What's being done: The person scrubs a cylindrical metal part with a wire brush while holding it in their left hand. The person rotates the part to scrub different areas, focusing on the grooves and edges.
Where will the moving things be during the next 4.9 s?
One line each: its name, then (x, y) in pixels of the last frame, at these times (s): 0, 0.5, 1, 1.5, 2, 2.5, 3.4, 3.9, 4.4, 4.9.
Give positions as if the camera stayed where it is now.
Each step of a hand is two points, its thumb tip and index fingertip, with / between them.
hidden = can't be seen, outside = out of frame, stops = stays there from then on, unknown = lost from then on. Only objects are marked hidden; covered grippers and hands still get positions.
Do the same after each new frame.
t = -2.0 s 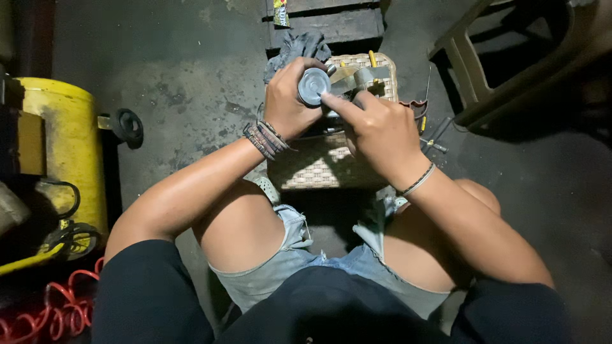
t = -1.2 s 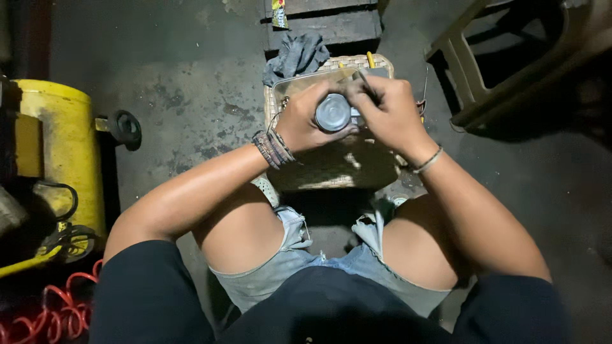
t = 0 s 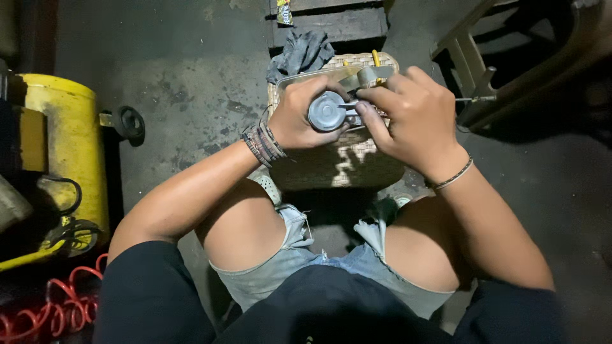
grooved cylindrical metal piston: (327, 112) (330, 117) (335, 122) (334, 127) (335, 127) (325, 110) (330, 105) (325, 97) stops
thin metal T-handle tool: (459, 100) (456, 101) (460, 97) (460, 96) (461, 96) (466, 119) (448, 138) (463, 130) (459, 133) (455, 132)
left hand: (348, 127)/(345, 98) (346, 131)/(346, 103) (348, 137)/(354, 110) (349, 144)/(353, 115) (351, 143)/(355, 116) (350, 129)/(347, 99) (348, 120)/(346, 90) (350, 113)/(338, 77) (350, 117)/(338, 83) (348, 113)/(337, 83)
right hand: (362, 105)/(364, 99) (358, 107)/(356, 99) (360, 113)/(364, 109) (360, 114)/(366, 114) (360, 117)/(366, 112) (377, 96)/(374, 85) (368, 108)/(350, 108) (378, 112)/(363, 99) (377, 129)/(361, 109) (377, 129)/(361, 106)

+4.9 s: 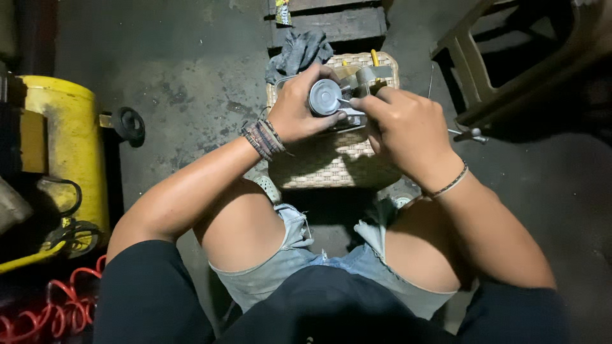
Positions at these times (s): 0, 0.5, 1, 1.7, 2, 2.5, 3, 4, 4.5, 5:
left hand: (346, 114)/(335, 84) (344, 113)/(337, 80) (342, 116)/(337, 81) (337, 123)/(339, 91) (339, 123)/(338, 89) (342, 121)/(340, 86) stops
right hand: (376, 129)/(360, 106) (371, 116)/(357, 109) (375, 119)/(361, 110) (372, 113)/(359, 106) (368, 113)/(354, 105) (368, 111)/(354, 103) (369, 112)/(355, 102) (369, 115)/(357, 106) (374, 113)/(359, 102) (367, 116)/(357, 105)

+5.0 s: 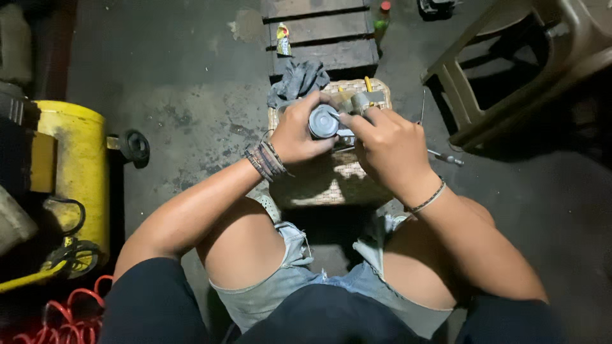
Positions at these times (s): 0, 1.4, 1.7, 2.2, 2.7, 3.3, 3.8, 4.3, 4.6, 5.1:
grooved cylindrical metal piston: (323, 121) (326, 121) (325, 121) (322, 118) (317, 117) (331, 127) (342, 131) (338, 133) (349, 125) (349, 128)
thin metal T-handle tool: (434, 154) (428, 159) (428, 161) (405, 193) (414, 184) (383, 143) (396, 137) (396, 144) (396, 138) (394, 149)
left hand: (338, 138)/(336, 106) (334, 139)/(339, 109) (335, 140)/(337, 107) (344, 138)/(339, 110) (303, 82)/(329, 111) (333, 107)/(338, 109) (339, 142)/(346, 114) (332, 141)/(344, 101) (342, 145)/(351, 94) (348, 143)/(354, 100)
right hand: (362, 137)/(352, 127) (354, 129)/(342, 130) (354, 139)/(340, 135) (361, 118)/(336, 100) (357, 119)/(348, 104) (359, 115)/(357, 129) (366, 118)/(363, 127) (364, 116)/(357, 123) (357, 127)/(358, 111) (360, 136)/(352, 122)

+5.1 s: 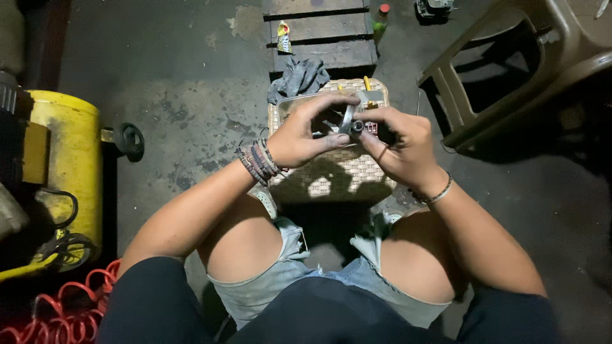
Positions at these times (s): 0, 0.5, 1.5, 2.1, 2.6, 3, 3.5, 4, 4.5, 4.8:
grooved cylindrical metal piston: (351, 124) (345, 109) (329, 122) (325, 123) (326, 126) (326, 130) (326, 132) (325, 132) (325, 117) (317, 118)
thin metal T-handle tool: (395, 145) (401, 122) (449, 145) (440, 149) (442, 147) (446, 146) (448, 145) (448, 144) (425, 154) (434, 172)
left hand: (350, 139)/(356, 97) (335, 130)/(340, 84) (320, 139)/(333, 106) (315, 138)/(329, 106) (315, 142)/(331, 111) (317, 141)/(334, 114) (318, 142)/(336, 117) (314, 143)/(336, 117) (333, 138)/(323, 93) (332, 138)/(326, 105)
right hand: (361, 132)/(354, 118) (404, 122)/(397, 117) (368, 133)/(346, 128) (367, 128)/(339, 125) (363, 132)/(342, 126) (373, 129)/(345, 129) (368, 136)/(347, 130) (373, 126)/(349, 127) (367, 140)/(344, 117) (371, 151)/(339, 125)

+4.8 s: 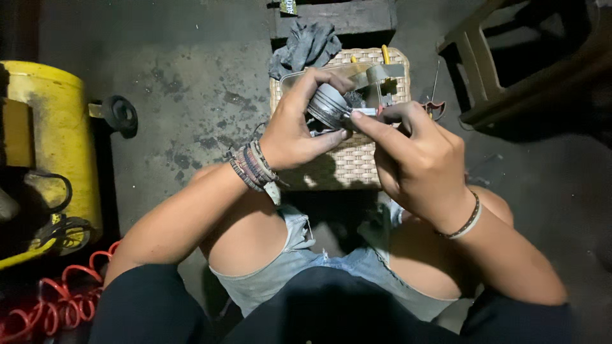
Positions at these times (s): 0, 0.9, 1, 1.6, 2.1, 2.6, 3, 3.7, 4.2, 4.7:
thin metal T-handle tool: (469, 178) (464, 186) (464, 187) (478, 189) (468, 189) stops
left hand: (345, 130)/(340, 90) (343, 133)/(342, 100) (338, 134)/(342, 100) (342, 136)/(346, 101) (341, 139)/(348, 105) (342, 139)/(349, 105) (339, 137)/(347, 102) (344, 130)/(344, 97) (345, 132)/(342, 93) (337, 133)/(340, 92)
right hand: (392, 146)/(356, 116) (377, 133)/(345, 125) (380, 136)/(345, 126) (381, 138)/(351, 127) (380, 135)/(345, 126) (380, 138)/(348, 125) (380, 133)/(348, 123) (391, 133)/(348, 122) (386, 132)/(349, 124) (378, 136)/(346, 120)

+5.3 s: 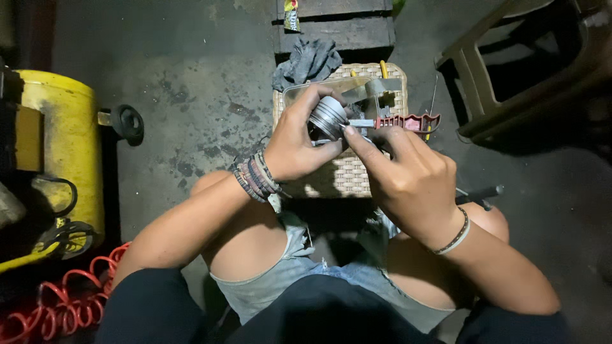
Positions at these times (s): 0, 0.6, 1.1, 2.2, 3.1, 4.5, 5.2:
right hand: (390, 143)/(347, 130) (373, 151)/(348, 132) (378, 141)/(345, 131) (376, 145)/(345, 133) (385, 140)/(344, 131) stops

